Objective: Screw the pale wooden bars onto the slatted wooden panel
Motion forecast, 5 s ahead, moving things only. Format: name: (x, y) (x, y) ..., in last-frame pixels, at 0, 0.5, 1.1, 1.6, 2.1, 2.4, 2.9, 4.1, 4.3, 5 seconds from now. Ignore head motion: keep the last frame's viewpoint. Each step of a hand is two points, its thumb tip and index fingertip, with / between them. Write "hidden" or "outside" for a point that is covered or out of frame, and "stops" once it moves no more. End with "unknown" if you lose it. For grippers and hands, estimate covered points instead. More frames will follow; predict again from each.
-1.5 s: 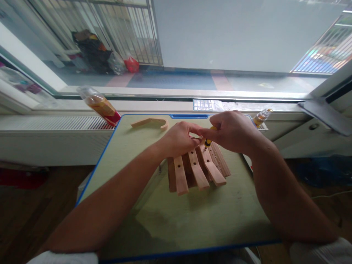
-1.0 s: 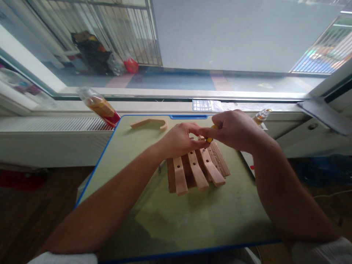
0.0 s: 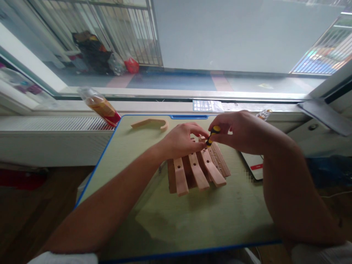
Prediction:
left hand: (208, 145)/(210, 140) (207, 145)/(209, 141) (204, 143)/(208, 142) (201, 144)/(208, 141) (202, 143)/(209, 141) (201, 143)/(209, 139) (204, 141)/(208, 136) (201, 142)/(209, 138) stops
right hand: (211, 137)/(212, 134) (210, 137)/(220, 136) (207, 137)/(220, 136) (204, 132)/(221, 136) (206, 137)/(215, 134) (210, 141)/(210, 135) (212, 139)/(209, 136) (204, 134)/(219, 135) (199, 132)/(217, 136) (203, 135)/(214, 135)

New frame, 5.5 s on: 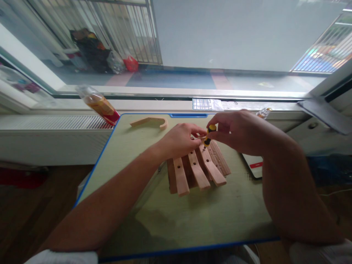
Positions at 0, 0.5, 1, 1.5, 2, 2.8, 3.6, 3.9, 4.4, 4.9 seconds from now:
yellow and black screwdriver: (209, 136) (209, 137) (205, 137) (209, 138) (210, 137) (241, 138) (248, 137) (247, 137) (249, 141) (229, 144)
small metal screw: hidden hidden hidden hidden hidden (164, 169) (171, 158) (213, 159) (213, 161) (211, 162)
left hand: (200, 141)/(208, 137) (200, 140)/(206, 139) (199, 141)/(205, 142) (200, 141)/(208, 137) (202, 141)/(209, 137) (161, 154)/(164, 154) (170, 162)/(170, 164) (212, 162)/(213, 162) (212, 163)/(215, 162) (210, 163)/(211, 163)
right hand: (210, 134)/(211, 134) (203, 131)/(219, 133) (211, 138)/(212, 134) (209, 140)/(212, 137) (206, 138)/(217, 137) (238, 137)/(238, 138) (241, 136)/(242, 141) (239, 137)/(241, 140) (241, 140)/(243, 143) (222, 150)/(226, 149)

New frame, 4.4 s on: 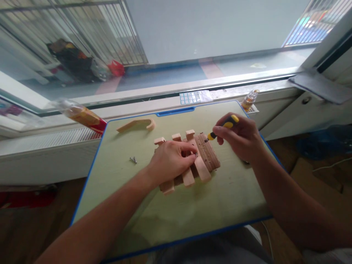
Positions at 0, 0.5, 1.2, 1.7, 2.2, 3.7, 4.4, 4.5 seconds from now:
yellow and black screwdriver: (222, 128) (204, 134) (197, 135) (199, 135) (196, 135) (192, 137) (196, 142) (193, 142)
right hand: (212, 129)/(218, 132) (197, 142)/(202, 140) (193, 140)/(196, 139) (194, 142)/(196, 139) (191, 142)/(195, 141) (182, 147)/(202, 141) (198, 149)/(189, 133) (197, 152)/(188, 137)

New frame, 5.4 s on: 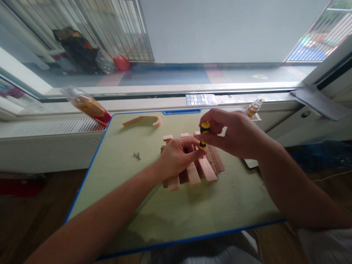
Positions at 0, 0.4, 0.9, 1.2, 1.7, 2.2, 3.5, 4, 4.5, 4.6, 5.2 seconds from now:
right hand: (199, 138)/(203, 131) (205, 141)/(195, 130) (199, 142)/(204, 134) (202, 141)/(196, 129) (195, 140)/(197, 134) (200, 140)/(191, 126) (199, 143)/(207, 134) (205, 137)/(199, 129) (198, 141)/(207, 131) (198, 143)/(204, 133) (199, 142)/(198, 135)

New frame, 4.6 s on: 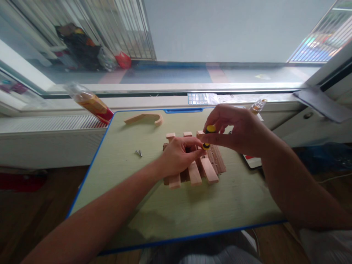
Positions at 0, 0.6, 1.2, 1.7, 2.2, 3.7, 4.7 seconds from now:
left hand: (207, 152)/(207, 149) (206, 150)/(206, 150) (207, 153)/(206, 152) (206, 154)/(206, 153) (206, 155)/(206, 156) (207, 154)/(207, 155) (209, 147)/(208, 140)
right hand: (203, 141)/(208, 131) (203, 141)/(202, 133) (199, 143)/(209, 130) (205, 136)/(200, 130) (203, 140)/(204, 135) (207, 142)/(204, 130) (212, 138)/(212, 132)

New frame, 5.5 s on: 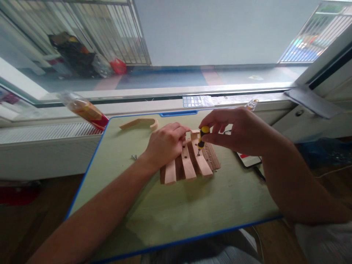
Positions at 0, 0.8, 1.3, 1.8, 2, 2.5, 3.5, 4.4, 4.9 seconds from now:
left hand: (183, 137)/(190, 132) (207, 145)/(204, 138) (208, 145)/(206, 140) (206, 145)/(207, 137) (206, 147)/(205, 136) (206, 146)/(203, 140) (206, 148)/(202, 140) (206, 145)/(204, 142) (206, 148)/(203, 140)
right hand: (204, 139)/(202, 133) (198, 138)/(208, 131) (203, 137)/(196, 126) (201, 135)/(199, 130) (198, 136)/(201, 131) (199, 139)/(202, 130) (198, 139)/(203, 132) (202, 134)/(195, 124) (202, 138)/(203, 131)

